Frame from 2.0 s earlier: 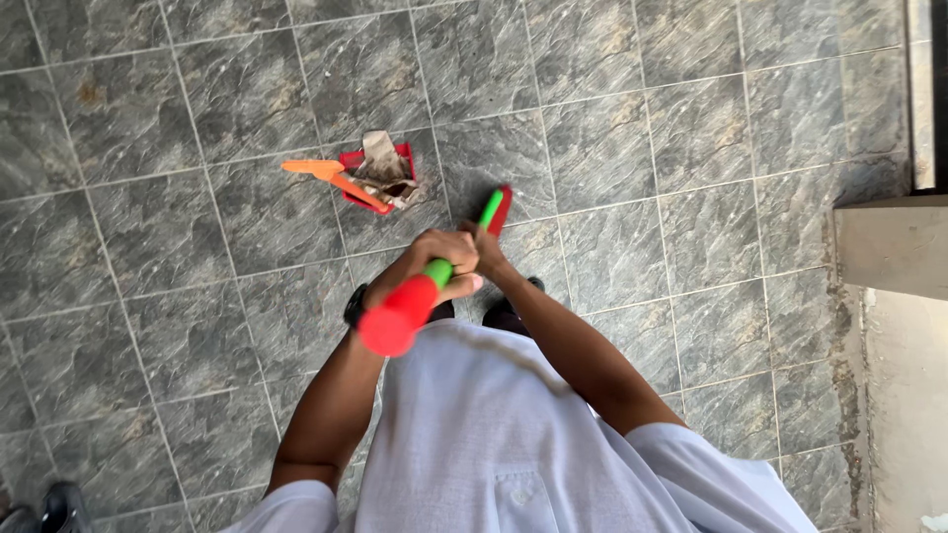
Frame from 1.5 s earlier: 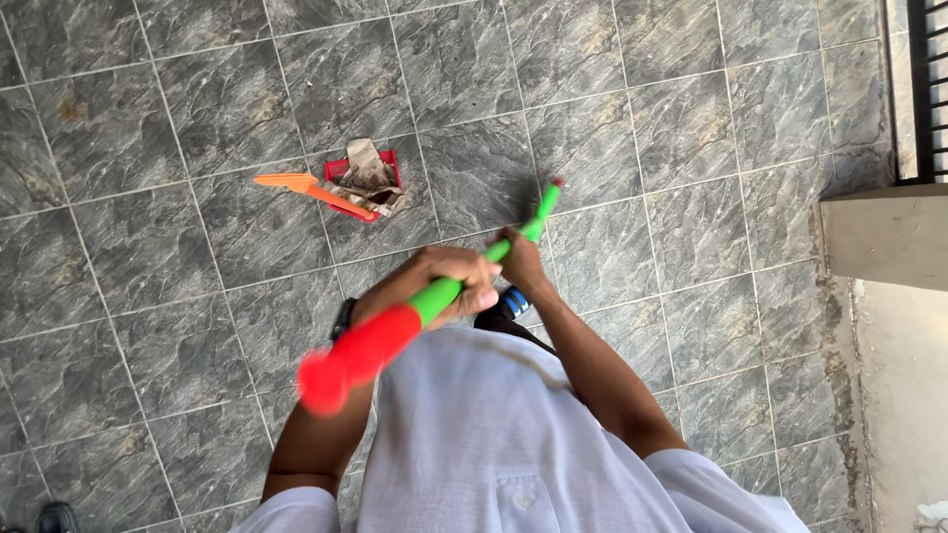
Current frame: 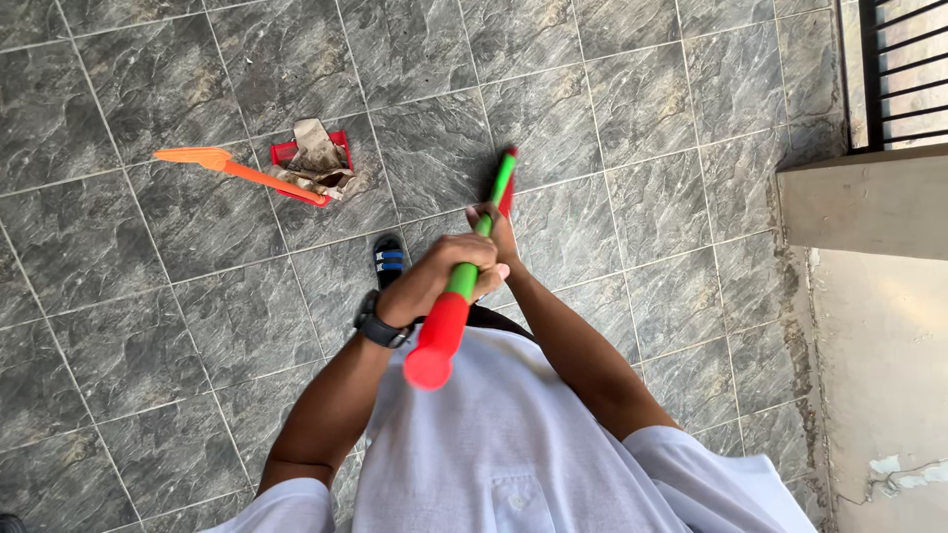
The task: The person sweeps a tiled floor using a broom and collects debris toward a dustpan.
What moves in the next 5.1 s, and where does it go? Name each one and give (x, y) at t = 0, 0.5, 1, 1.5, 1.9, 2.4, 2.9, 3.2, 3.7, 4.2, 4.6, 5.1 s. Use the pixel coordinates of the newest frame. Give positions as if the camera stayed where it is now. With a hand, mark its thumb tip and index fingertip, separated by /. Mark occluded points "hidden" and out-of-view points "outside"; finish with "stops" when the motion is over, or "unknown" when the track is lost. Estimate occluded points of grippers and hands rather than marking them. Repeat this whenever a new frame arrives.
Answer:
green and red broom: (480, 234) (521, 260) (467, 170) (442, 123) (362, 74) (409, 52) (355, 45) (351, 31) (390, 77) (327, 41) (356, 66) (309, 42)
left hand: (506, 271)/(470, 274) (532, 296)/(513, 291) (497, 190)/(457, 184) (425, 96)/(388, 102) (342, 39)/(301, 40) outside outside/(292, 2) outside (364, 8)/(330, 31) outside/(247, 10) outside/(280, 8) outside/(202, 8)
right hand: (468, 212)/(475, 218) (523, 242)/(534, 242) (456, 163)/(465, 169) (454, 143)/(465, 141) (367, 103)/(386, 111) (444, 97)/(444, 86) (362, 83)/(374, 78) (381, 77)/(394, 77) (414, 115)/(419, 107) (350, 72)/(353, 71) (381, 108)/(384, 99) (342, 73)/(343, 69)

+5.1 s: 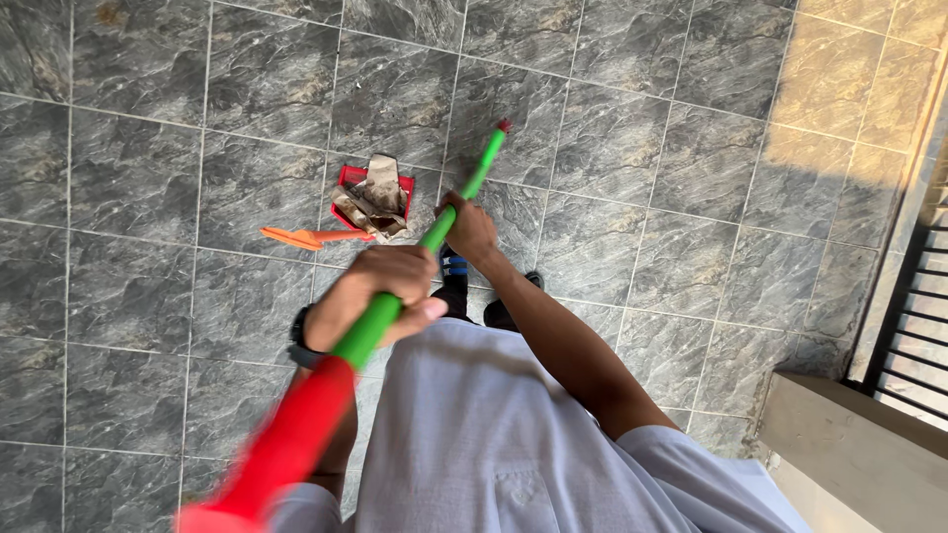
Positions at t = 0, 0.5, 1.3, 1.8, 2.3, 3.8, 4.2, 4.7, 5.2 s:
green and red broom: (436, 237) (499, 266) (490, 249) (467, 254) (569, 281) (580, 211) (603, 183) (564, 175) (582, 174)
left hand: (439, 309)/(382, 303) (498, 286)/(474, 291) (479, 272)/(462, 273) (495, 276)/(461, 284) (576, 293)/(565, 297) (620, 222)/(597, 215) (628, 198)/(615, 188) (593, 178)/(566, 181) (608, 177)/(587, 176)
right hand: (444, 216)/(445, 211) (503, 244)/(516, 244) (496, 237)/(502, 230) (461, 263)/(467, 239) (564, 285)/(568, 271) (563, 216)/(569, 209) (592, 187)/(599, 187) (551, 169)/(560, 170) (571, 174)/(578, 179)

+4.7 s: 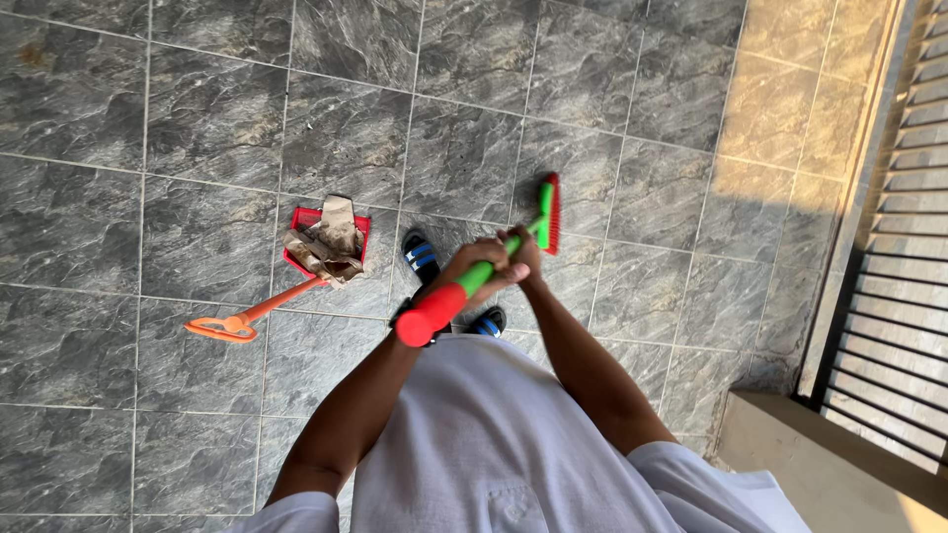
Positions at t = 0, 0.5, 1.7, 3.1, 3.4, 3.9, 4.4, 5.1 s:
green and red broom: (504, 252) (519, 259) (450, 238) (354, 231) (343, 228) (397, 246) (328, 225) (416, 208)
left hand: (523, 277)/(497, 278) (530, 297)/(509, 295) (433, 261)/(412, 261) (335, 264)/(297, 268) (327, 306)/(276, 302) (376, 269)/(348, 274) (306, 290)/(259, 289) (420, 218)/(388, 229)
right hand: (496, 233)/(506, 233) (515, 241)/(523, 244) (449, 237)/(464, 225) (361, 227)/(375, 221) (351, 218)/(366, 210) (406, 243)/(415, 238) (338, 211)/(351, 204) (416, 196)/(428, 186)

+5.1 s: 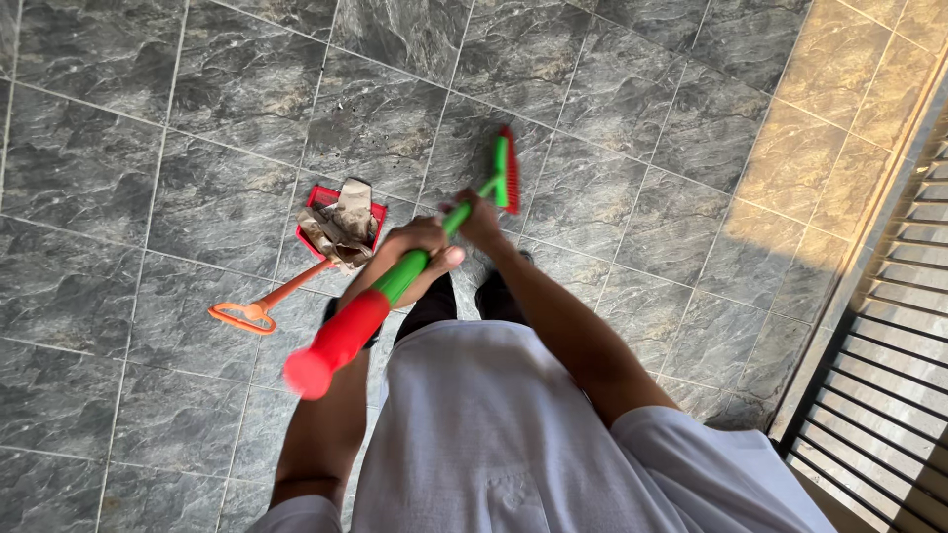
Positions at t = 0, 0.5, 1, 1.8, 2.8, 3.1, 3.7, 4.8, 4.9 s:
green and red broom: (446, 230) (434, 237) (475, 245) (597, 284) (623, 239) (633, 210) (585, 105) (642, 85) (658, 93)
left hand: (461, 259)/(427, 263) (436, 303)/(407, 293) (488, 261)/(450, 272) (630, 312)/(609, 308) (653, 240)/(641, 246) (669, 221)/(653, 219) (645, 57)/(612, 56) (722, 54)/(684, 49) (724, 70)/(695, 68)
right hand: (441, 208)/(454, 199) (438, 216)/(443, 212) (466, 240)/(479, 233) (583, 271)/(588, 268) (605, 249)/(612, 242) (612, 208)/(615, 200) (564, 146)/(563, 132) (600, 113)/(606, 116) (624, 118)/(631, 120)

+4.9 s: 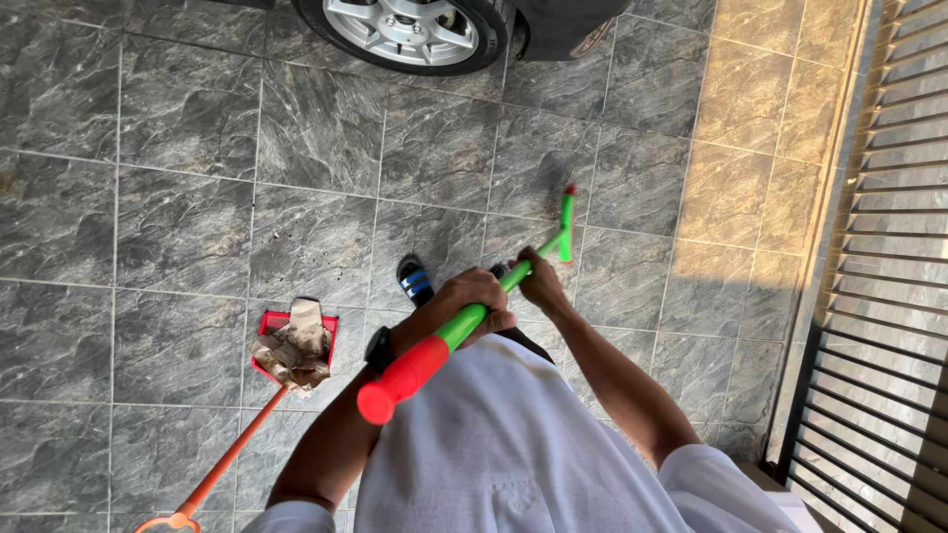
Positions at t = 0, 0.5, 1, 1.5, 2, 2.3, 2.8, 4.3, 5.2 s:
green and red broom: (512, 277) (505, 269) (514, 269) (490, 259) (448, 249) (514, 253) (504, 247) (623, 175) (630, 143)
left hand: (517, 325)/(497, 318) (525, 305)/(508, 303) (535, 318)/(506, 313) (501, 284)/(484, 279) (442, 297)/(409, 292) (519, 280)/(502, 282) (558, 295)/(525, 289) (672, 184)/(654, 180) (681, 132)/(659, 133)
right hand: (511, 265)/(519, 262) (491, 253)/(503, 249) (503, 256)/(513, 256) (478, 248)/(491, 240) (448, 240)/(453, 237) (506, 236)/(521, 226) (475, 235)/(485, 240) (588, 181)/(604, 168) (604, 161)/(619, 136)

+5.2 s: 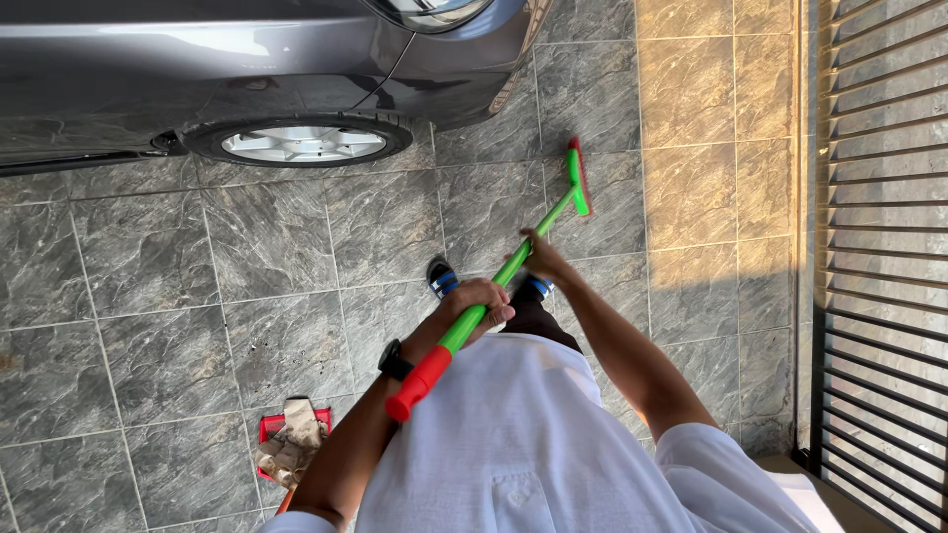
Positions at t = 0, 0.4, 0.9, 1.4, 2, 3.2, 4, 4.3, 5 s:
green and red broom: (508, 271) (499, 259) (628, 243) (653, 240) (674, 182) (700, 27) (729, 32) (769, 3) (693, 50)
left hand: (513, 314)/(495, 315) (548, 298)/(514, 305) (678, 275)/(658, 274) (761, 295)/(729, 289) (737, 196)/(719, 197) outside outside outside (799, 2)/(778, 31)
right hand: (509, 261)/(522, 229) (475, 264)/(477, 251) (605, 225)/(614, 213) (596, 231)/(605, 232) (639, 177)/(651, 165) (644, 70)/(644, 61) (666, 66)/(674, 69) (690, 55)/(693, 53) (630, 75)/(641, 78)

